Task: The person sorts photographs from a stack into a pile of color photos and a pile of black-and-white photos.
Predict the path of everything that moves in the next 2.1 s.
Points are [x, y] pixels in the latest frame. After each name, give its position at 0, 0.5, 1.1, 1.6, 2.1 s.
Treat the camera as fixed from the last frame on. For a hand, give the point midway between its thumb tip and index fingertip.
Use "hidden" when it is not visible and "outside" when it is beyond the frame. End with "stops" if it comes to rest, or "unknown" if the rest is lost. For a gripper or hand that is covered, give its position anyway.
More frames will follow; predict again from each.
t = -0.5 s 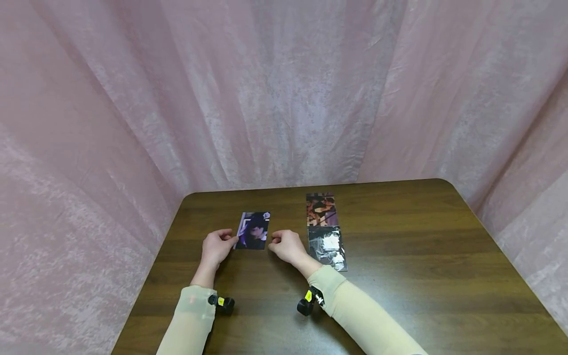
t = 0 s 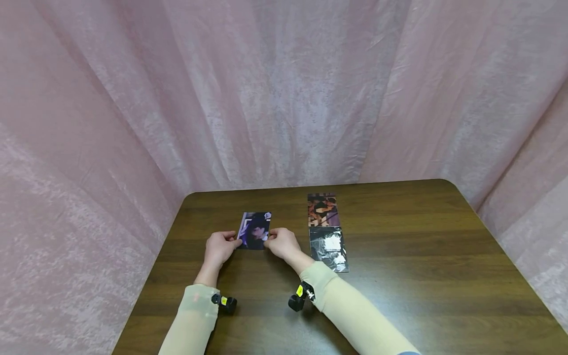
purple-toned portrait photo: [254, 231] [254, 230] [254, 229] [252, 226] [267, 222]
left hand: [236, 236] [239, 236] [238, 237] [238, 235] [254, 232]
right hand: [265, 237] [262, 235] [262, 235] [263, 234] [278, 226]

